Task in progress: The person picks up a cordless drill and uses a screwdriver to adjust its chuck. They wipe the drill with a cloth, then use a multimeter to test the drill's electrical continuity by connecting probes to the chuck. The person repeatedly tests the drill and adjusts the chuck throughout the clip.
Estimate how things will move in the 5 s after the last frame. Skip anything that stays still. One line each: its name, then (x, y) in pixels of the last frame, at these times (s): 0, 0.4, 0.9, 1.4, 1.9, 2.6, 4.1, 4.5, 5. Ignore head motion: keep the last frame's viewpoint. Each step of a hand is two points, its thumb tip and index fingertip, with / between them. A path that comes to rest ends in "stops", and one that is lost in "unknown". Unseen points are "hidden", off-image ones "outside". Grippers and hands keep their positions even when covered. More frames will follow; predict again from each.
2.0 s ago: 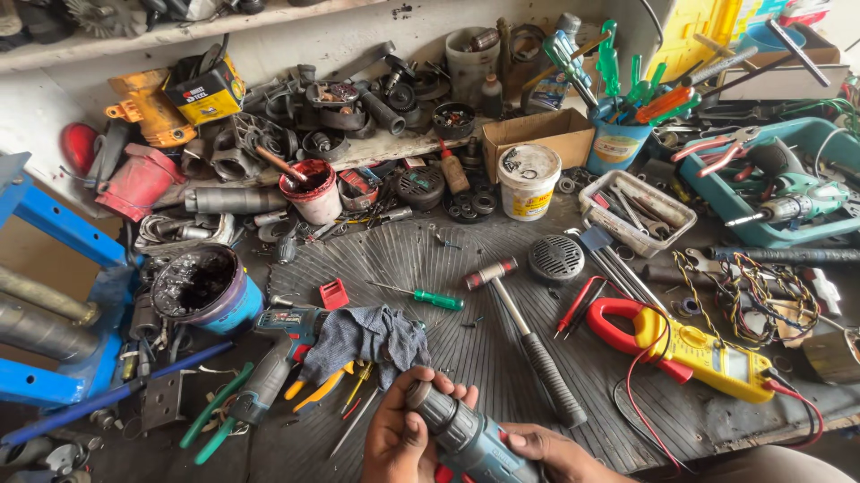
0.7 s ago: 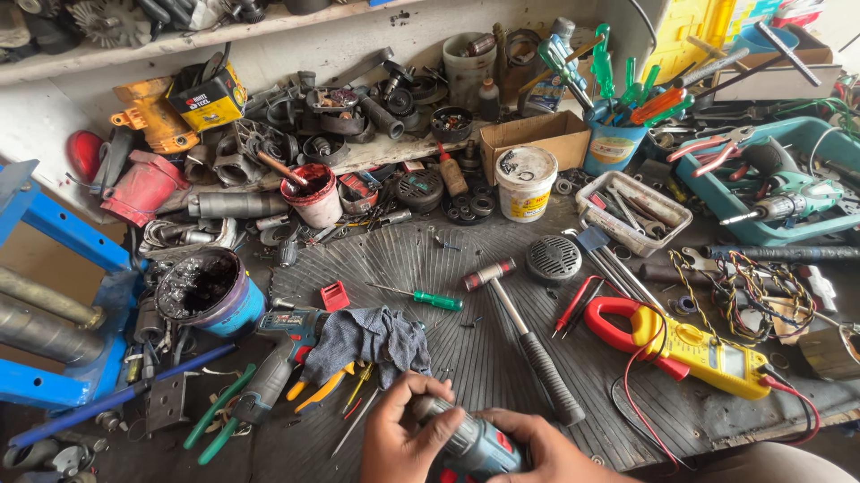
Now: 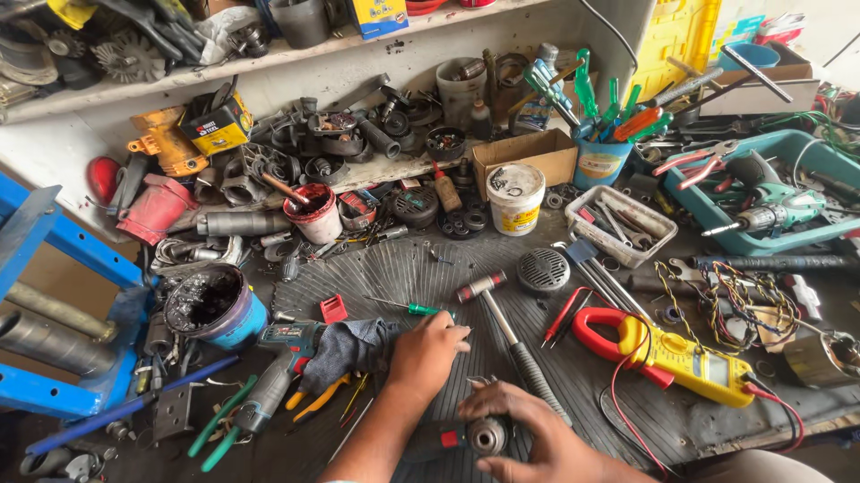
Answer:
blue-grey cordless drill with black chuck: (473, 439) (460, 444) (469, 419) (492, 395) (478, 392) (460, 389) (475, 420) (489, 423) (481, 422)
long screwdriver with translucent green handle: (360, 416) (360, 416) (360, 416) (360, 416) (360, 416) (360, 416) (401, 439) (448, 440) (435, 410)
left hand: (458, 341)/(464, 328) (453, 359)/(455, 354) (462, 421)/(461, 406) (494, 419)/(476, 386) (486, 427)/(486, 383) (344, 352)/(331, 301) (460, 426)/(448, 415) (462, 422)/(453, 414) (460, 437)/(453, 420)
right hand: (484, 467)/(473, 420) (479, 459)/(449, 432) (473, 440)/(462, 394) (501, 412)/(485, 364) (492, 420)/(482, 369) (473, 410)/(462, 381) (467, 445)/(455, 406) (475, 437)/(460, 405) (484, 433)/(467, 415)

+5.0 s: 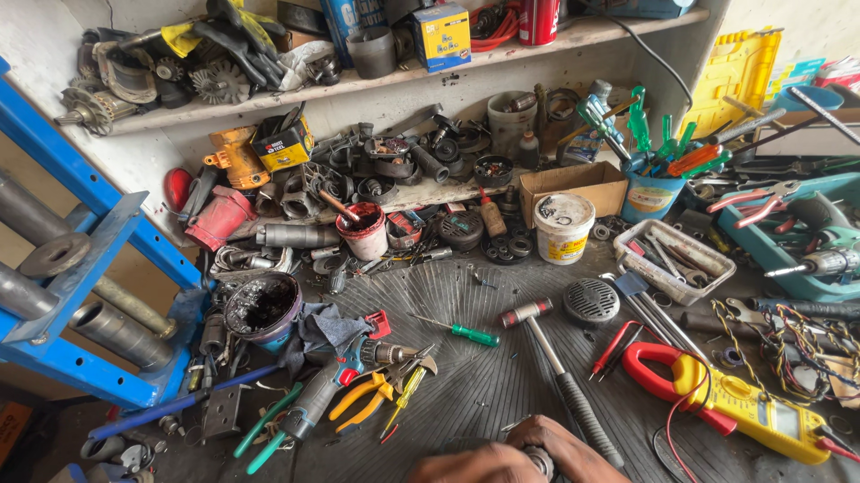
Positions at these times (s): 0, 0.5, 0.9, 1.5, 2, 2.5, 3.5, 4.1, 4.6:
blue-grey cordless drill with black chuck: (537, 464) (529, 458) (531, 464) (535, 456) (540, 462) outside (528, 453) (541, 459) (535, 465)
long screwdriver with translucent green handle: (504, 441) (492, 407) (504, 406) (502, 365) (498, 364) (481, 394) (487, 376) (508, 376) (485, 392)
left hand: (529, 474)/(521, 455) (533, 440)/(553, 420) (544, 440)/(520, 417) (533, 416)/(538, 406) (529, 419)/(540, 412) (526, 427)/(529, 420) (540, 431)/(540, 404) (535, 432)/(542, 410) (520, 432)/(532, 409)
right hand: (542, 476)/(521, 456) (531, 462)/(513, 416) (528, 475)/(524, 418) (523, 439)/(528, 375) (507, 413)/(524, 397) (497, 428)/(510, 407) (529, 421)/(502, 392) (512, 418)/(523, 402) (521, 427)/(508, 398)

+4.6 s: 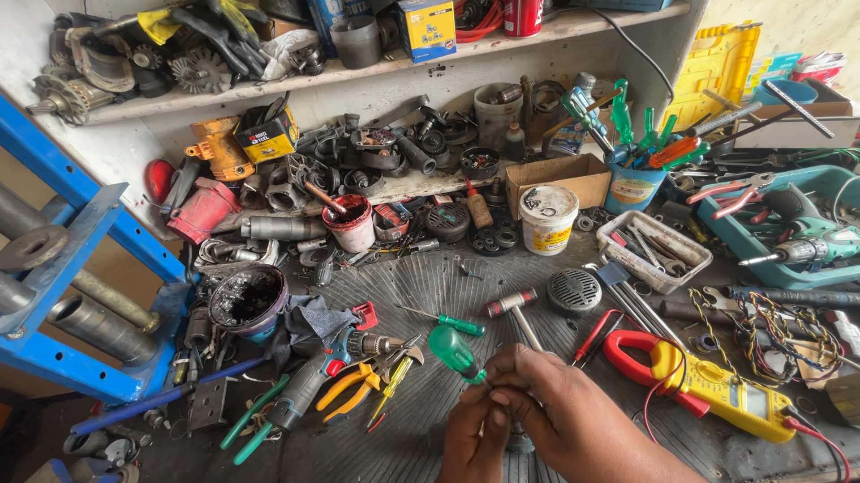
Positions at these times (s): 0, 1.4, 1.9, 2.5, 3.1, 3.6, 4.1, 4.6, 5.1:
blue-grey cordless drill with black chuck: (517, 436) (497, 432) (496, 430) (489, 405) (484, 405) (483, 409) stops
long screwdriver with translucent green handle: (472, 372) (475, 334) (483, 340) (459, 318) (472, 323) (468, 345) (465, 361) (467, 360) (462, 367)
left hand: (504, 408)/(515, 387) (456, 313)/(485, 257) (494, 301)/(484, 259) (475, 288)/(472, 244) (475, 300)/(485, 240) (462, 330)/(471, 289) (462, 363)/(469, 302) (471, 346)/(479, 301) (460, 363)/(467, 342)
right hand: (504, 401)/(493, 375) (504, 387)/(499, 403) (481, 415)/(495, 416) (472, 371)/(487, 378) (460, 378)/(479, 378) (462, 402)/(480, 399) (460, 410)/(480, 409) stops

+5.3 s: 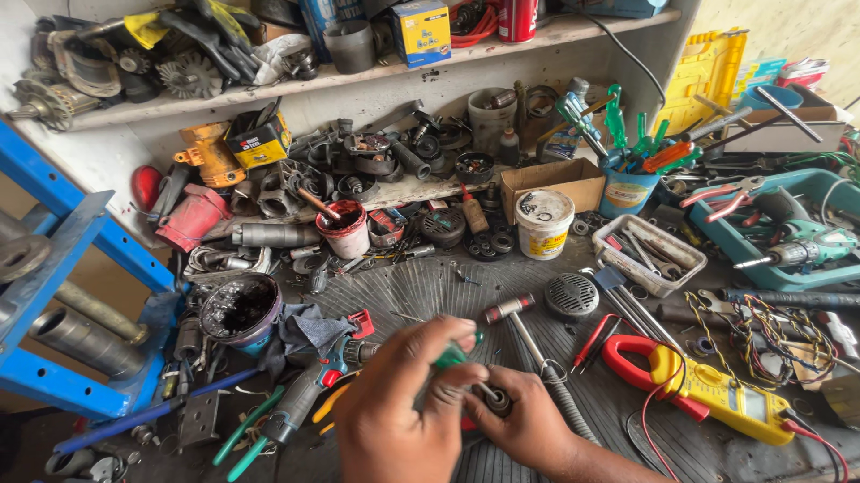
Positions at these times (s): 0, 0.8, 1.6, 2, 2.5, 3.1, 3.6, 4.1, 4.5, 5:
blue-grey cordless drill with black chuck: (489, 411) (493, 419) (495, 433) (485, 407) (498, 389) (529, 395) (526, 389) (525, 394) (520, 394) (501, 375)
grey-blue cloth: (308, 333) (308, 333) (308, 333) (308, 333) (301, 329) (501, 369) (491, 399) (483, 419) (481, 414) (470, 420)
long screwdriver with translucent green handle: (464, 368) (443, 347) (442, 383) stops
left hand: (475, 355)/(455, 319) (450, 380)/(439, 337) (431, 407)/(443, 386) (357, 366)/(352, 351) (292, 329)/(280, 323) (487, 443)/(471, 377) (505, 449)/(481, 379) (499, 445)/(485, 390) (497, 433)/(485, 388) (482, 418)/(485, 386)
right hand: (467, 402)/(475, 388) (479, 451)/(482, 407) (486, 459)/(472, 420) (482, 443)/(474, 402) (496, 396)/(505, 371) (525, 359)/(518, 344) (531, 362)/(522, 344) (530, 429)/(503, 366) (527, 418)/(505, 376) (524, 431)/(510, 326)

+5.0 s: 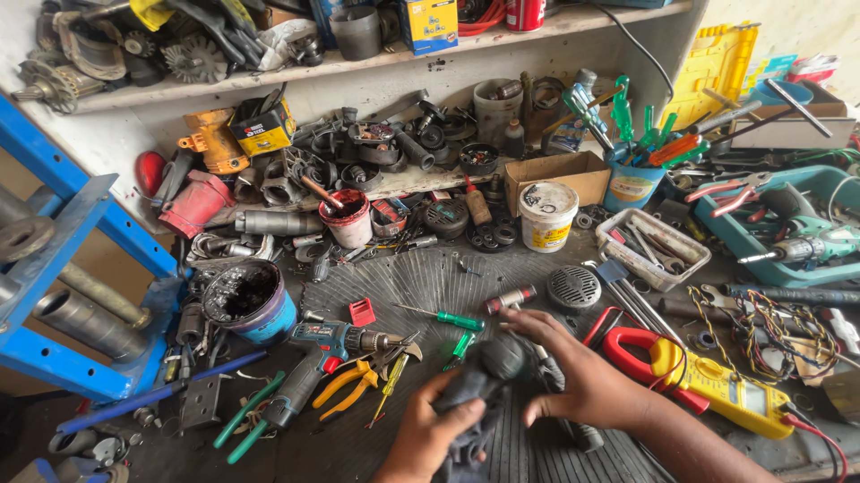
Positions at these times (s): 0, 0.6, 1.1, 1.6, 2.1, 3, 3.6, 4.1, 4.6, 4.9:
blue-grey cordless drill with black chuck: (500, 365) (510, 396) (552, 384) (853, 250) (835, 291) stops
teal and grey cordless drill with metal chuck and bit: (321, 353) (321, 353) (321, 353) (321, 353) (321, 353) (351, 345) (523, 416) (533, 372) (527, 379) (532, 386)
grey-blue cloth: (468, 409) (471, 428) (444, 392) (453, 398) (482, 424) (325, 357) (433, 364) (445, 367) (387, 350) (503, 399)
left hand: (480, 407)/(483, 375) (468, 400)/(484, 389) (431, 377)/(425, 363) (457, 432)/(452, 392) (489, 473)/(478, 411) (336, 384)/(296, 370) (416, 347)/(430, 359) (418, 341)/(402, 341) (476, 399)/(458, 348) (512, 428)/(484, 382)
right hand: (521, 420)/(509, 316) (528, 391)/(532, 356) (534, 359)/(539, 333) outside (850, 240)/(815, 230) (525, 387)/(506, 347) (525, 410)/(503, 374) (531, 346)/(529, 342) (526, 358)/(523, 357) (521, 367)/(517, 354)

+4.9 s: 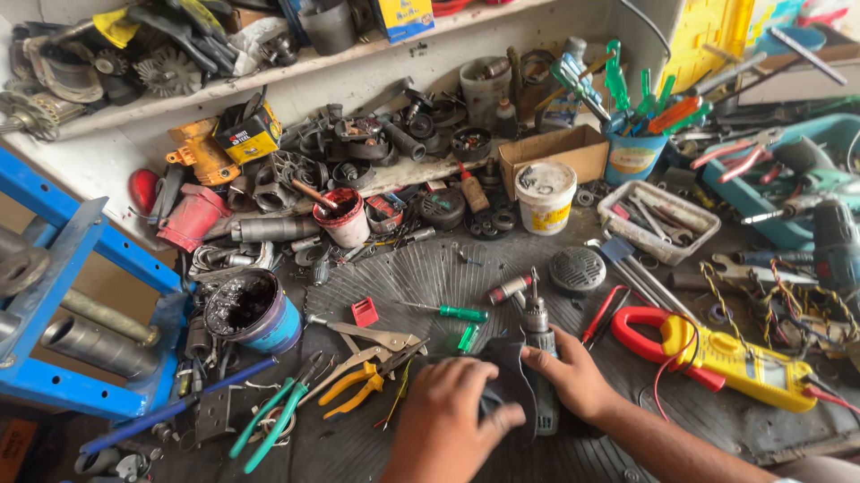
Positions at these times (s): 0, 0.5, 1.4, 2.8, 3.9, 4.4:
teal and grey cordless drill with metal chuck and bit: (537, 369) (545, 379) (564, 384) (573, 473) (573, 353) (546, 398)
grey-blue cloth: (500, 386) (488, 400) (504, 412) (472, 443) (512, 366) (533, 409)
left hand: (515, 414)/(484, 370) (532, 429)/(517, 413) (471, 414)/(473, 394) outside/(544, 448) (514, 425)/(530, 370) (480, 395)/(513, 349)
right hand: (525, 351)/(521, 338) (537, 409)/(534, 358) (566, 333)/(553, 345) outside/(556, 448) (538, 379)/(541, 325) (548, 441)/(536, 366)

